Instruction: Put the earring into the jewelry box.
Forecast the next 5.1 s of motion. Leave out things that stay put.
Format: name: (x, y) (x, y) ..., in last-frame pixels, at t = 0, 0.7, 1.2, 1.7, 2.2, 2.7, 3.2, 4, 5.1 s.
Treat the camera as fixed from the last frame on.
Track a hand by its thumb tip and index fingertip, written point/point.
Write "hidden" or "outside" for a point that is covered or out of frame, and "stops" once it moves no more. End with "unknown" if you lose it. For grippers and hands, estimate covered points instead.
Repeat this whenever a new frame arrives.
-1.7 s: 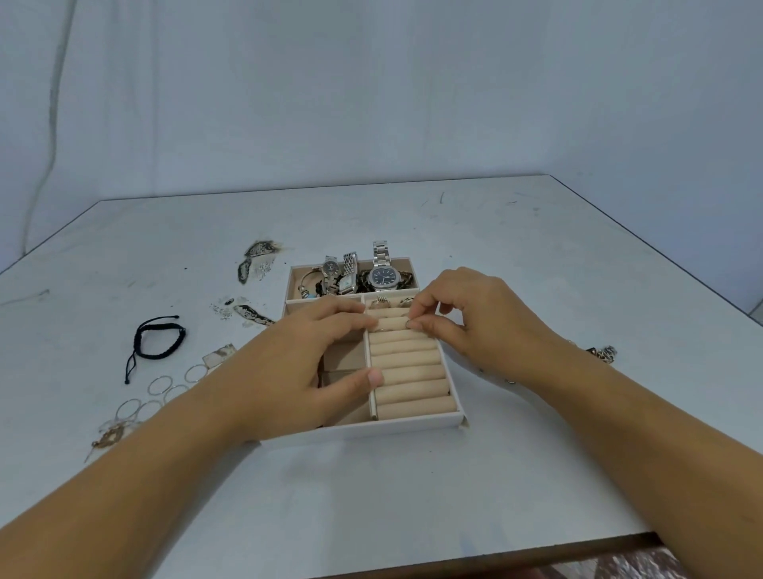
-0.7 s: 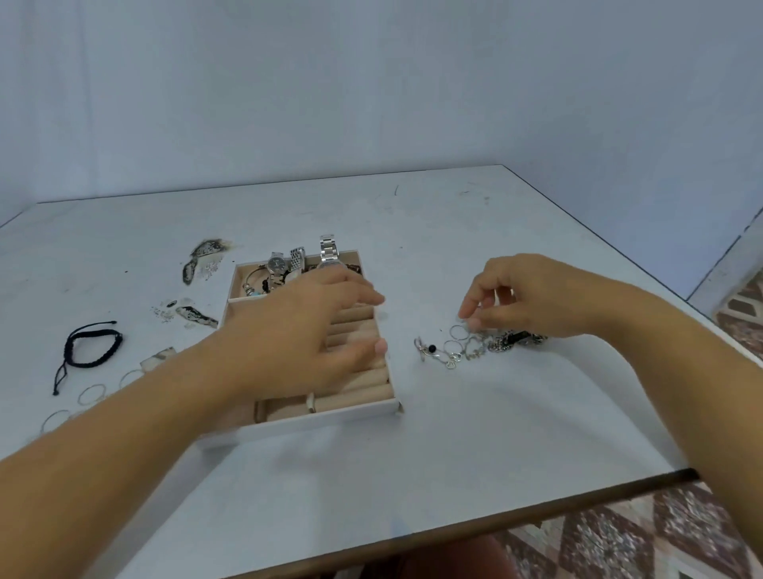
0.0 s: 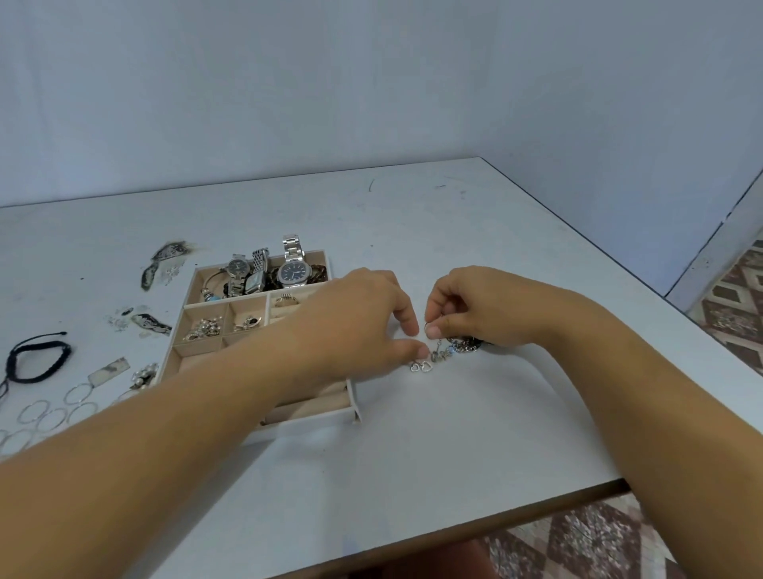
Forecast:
thin silver ring: hidden (416, 340) (400, 315) (274, 327) (293, 332) (279, 341) (279, 341) (279, 341) hidden
thin silver ring: (432, 328) (439, 305) (440, 300) (330, 289) (322, 300) (318, 318) (312, 326) (311, 328) hidden
silver earring with black bead: (418, 364) (418, 364) (418, 364) (418, 364) (418, 364) hidden hidden hidden (402, 349)
left hand: (436, 345)/(421, 328) (433, 342)/(415, 329) (407, 315)/(391, 308) (275, 334)/(276, 329) (290, 332)/(291, 331) (269, 349)/(278, 313) (264, 375)/(278, 319) (264, 376)/(277, 319) (398, 326)/(393, 329)
right hand: (421, 331)/(426, 324) (434, 308)/(444, 297) (435, 302)/(443, 296) (329, 285)/(330, 286) (323, 299)/(328, 298) (314, 319)/(319, 317) (311, 327)/(312, 325) (312, 320)/(307, 319) (444, 364)/(420, 348)

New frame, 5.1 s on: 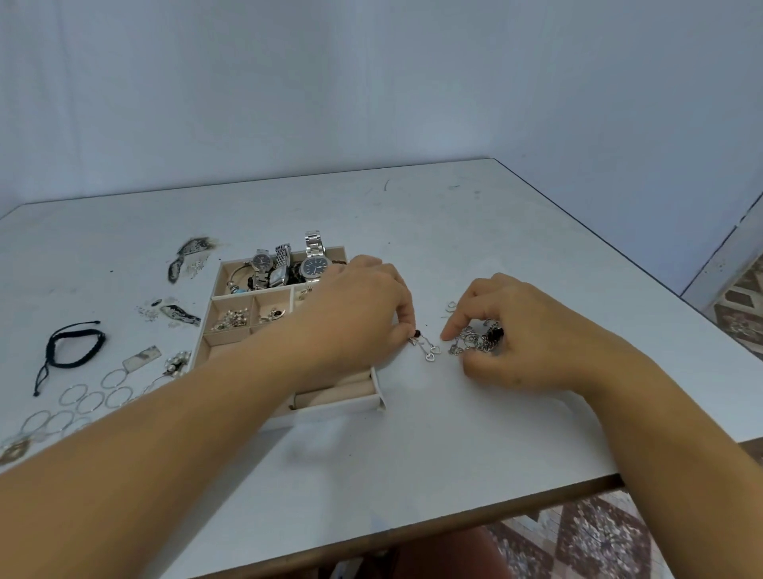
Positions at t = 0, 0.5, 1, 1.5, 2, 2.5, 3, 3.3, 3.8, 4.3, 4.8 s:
silver earring with black bead: (422, 341) (419, 327) (407, 281) (295, 241) (213, 274) (221, 325) (227, 357) stops
long silver dangling earring: (458, 345) (456, 340) (451, 328) (386, 276) (251, 283) (245, 312) (220, 280) (167, 257) (194, 330) (211, 350) hidden
left hand: (419, 319)/(414, 322) (424, 298)/(423, 301) (408, 266)/(417, 262) (297, 236)/(303, 232) (215, 274)/(217, 267) (216, 331)/(225, 324) (200, 384)/(218, 311) (194, 382)/(211, 309) (194, 384)/(209, 308) (195, 385)/(208, 307) (334, 338)/(339, 281)
right hand: (465, 355)/(441, 340) (457, 343)/(452, 335) (456, 311)/(455, 320) (395, 246)/(391, 254) (259, 247)/(257, 252) (253, 265)/(247, 266) (229, 249)/(225, 252) (178, 222)/(176, 226) (204, 300)/(197, 305) (212, 337)/(235, 348) (418, 288)/(409, 283)

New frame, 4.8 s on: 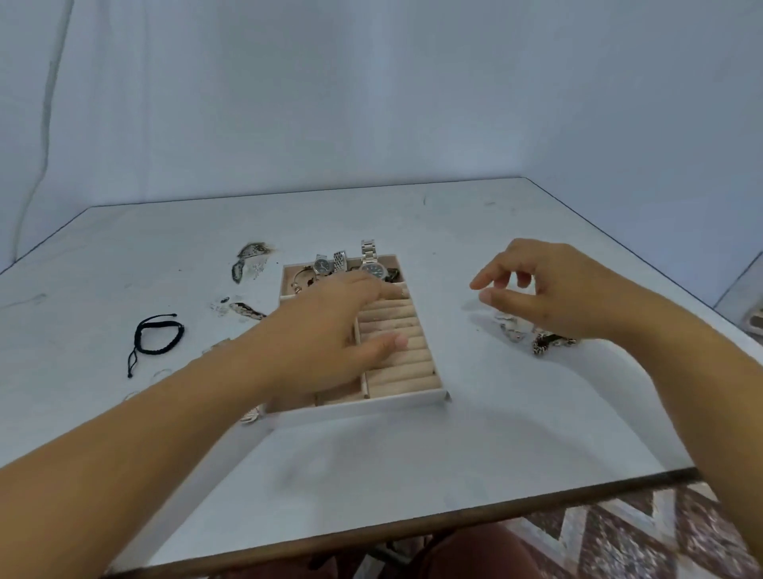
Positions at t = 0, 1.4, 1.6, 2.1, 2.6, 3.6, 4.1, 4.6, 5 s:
small silver earring: hidden (503, 307) (503, 310) (488, 314) (480, 303) (291, 296) (300, 341) (298, 349) (298, 349)
small silver earring: (511, 331) (511, 331) (511, 331) (511, 331) (494, 314) (341, 290) (328, 309) (309, 320) (297, 338)
silver chain bracelet with black bar: (552, 341) (547, 329) (557, 326) (549, 318) (547, 320) stops
left hand: (409, 334)/(408, 285) (497, 298)/(498, 299) (498, 306)/(504, 305) (479, 302)/(484, 306) (470, 298)/(476, 302) (292, 298)/(286, 306) (303, 339)/(303, 342) (297, 369)/(297, 310) (295, 368)/(296, 308)
right hand: (480, 294)/(471, 289) (546, 320)/(547, 318) (529, 334)/(523, 317) (529, 313)/(522, 308) (493, 304)/(490, 306) (351, 282)/(356, 290) (339, 304)/(347, 312) (316, 311)/(323, 320) (298, 328)/(298, 331)

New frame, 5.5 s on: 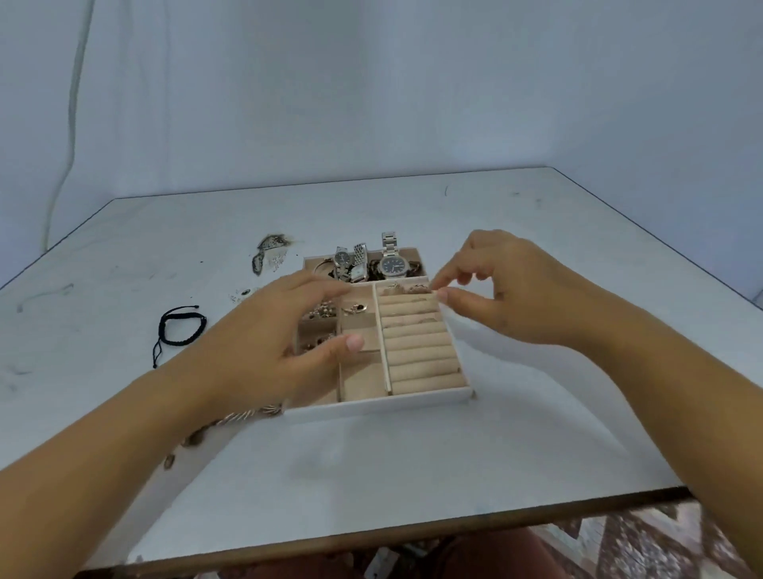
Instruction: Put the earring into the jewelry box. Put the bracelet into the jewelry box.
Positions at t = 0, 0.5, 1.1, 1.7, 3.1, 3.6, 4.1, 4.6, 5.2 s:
silver chain bracelet with black bar: (574, 320) (574, 320) (552, 312) (565, 311) (545, 284) (540, 300) (540, 314) (528, 324) (529, 300)
left hand: (361, 337)/(363, 281) (523, 327)/(519, 303) (530, 325)/(526, 306) (542, 304)/(545, 301) (513, 276)/(521, 279) (554, 299)/(543, 295) (560, 304)/(552, 292) (535, 318)/(537, 313) (531, 300)/(520, 295)
right hand: (438, 292)/(430, 288) (568, 323)/(562, 301) (551, 310)/(551, 311) (567, 275)/(559, 272) (570, 287)/(556, 304) (551, 282)/(536, 296) (558, 278)/(545, 284) (551, 294)/(548, 292) (545, 301)/(542, 298)

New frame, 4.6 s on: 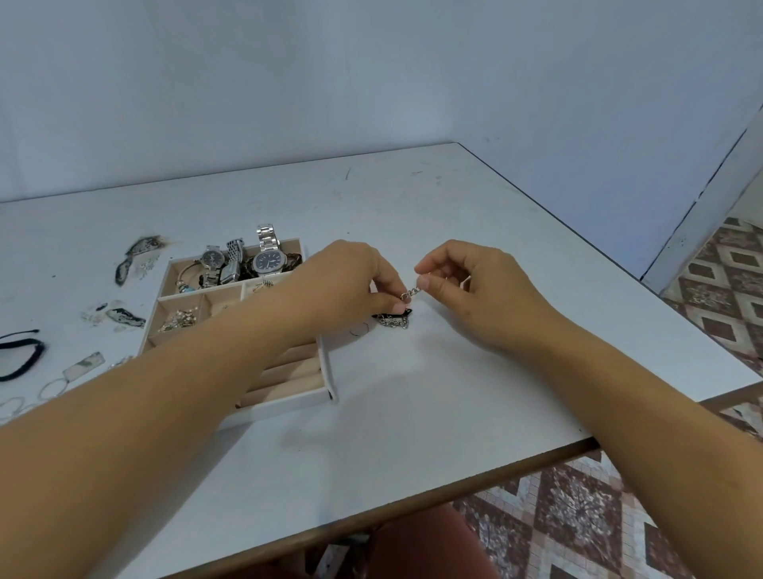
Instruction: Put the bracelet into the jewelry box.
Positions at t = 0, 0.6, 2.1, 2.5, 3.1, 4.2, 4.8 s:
silver chain bracelet with black bar: (397, 312) (397, 286) (126, 323) (176, 314) (205, 317) (173, 315) (168, 319)
left hand: (408, 304)/(412, 297) (405, 285)/(399, 280) (143, 314)/(139, 309) (195, 317)/(186, 299) (198, 332)/(189, 314) outside/(24, 376) (113, 363)/(136, 340)
right hand: (418, 277)/(415, 276) (411, 286)/(405, 283) (341, 328)/(337, 297) (241, 331)/(254, 297) (210, 324)/(213, 335) (159, 326)/(171, 331) (155, 329)/(165, 330)

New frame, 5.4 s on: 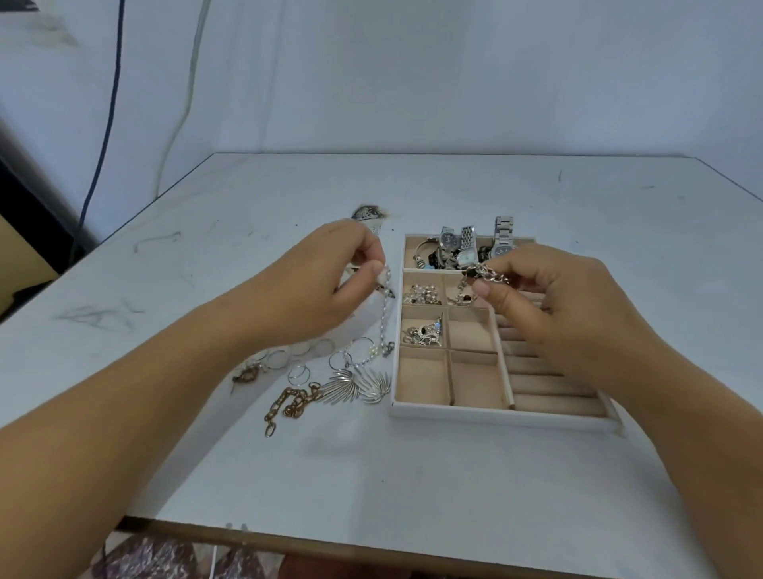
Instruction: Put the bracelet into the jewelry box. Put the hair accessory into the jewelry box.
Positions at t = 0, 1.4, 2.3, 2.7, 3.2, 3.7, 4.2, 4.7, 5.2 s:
silver chain bracelet with black bar: (485, 276) (520, 259) (515, 269) (514, 271) (467, 313) (460, 334) (408, 340) stops
silver beaded bracelet: (385, 304) (461, 322) (456, 326) (459, 339) (459, 339) (459, 339) hidden hidden hidden
large silver hoop: (361, 350) (361, 350) (361, 350) (361, 350) (361, 350) (361, 350) (361, 350) (369, 336) (393, 310)
left hand: (382, 262)/(382, 268) (469, 314)/(474, 317) (463, 302)/(477, 295) (459, 303)/(473, 290) (436, 322)/(438, 298) (427, 313)/(430, 293) (322, 358)/(331, 333) (322, 374)/(331, 341) (358, 381)/(361, 377)
right hand: (475, 284)/(475, 293) (515, 258)/(508, 261) (500, 270)/(503, 282) (500, 274)/(501, 283) (458, 319)/(461, 315) (455, 321)/(452, 316) (356, 346)/(352, 320) (347, 338)/(359, 328) (382, 302)/(383, 299)

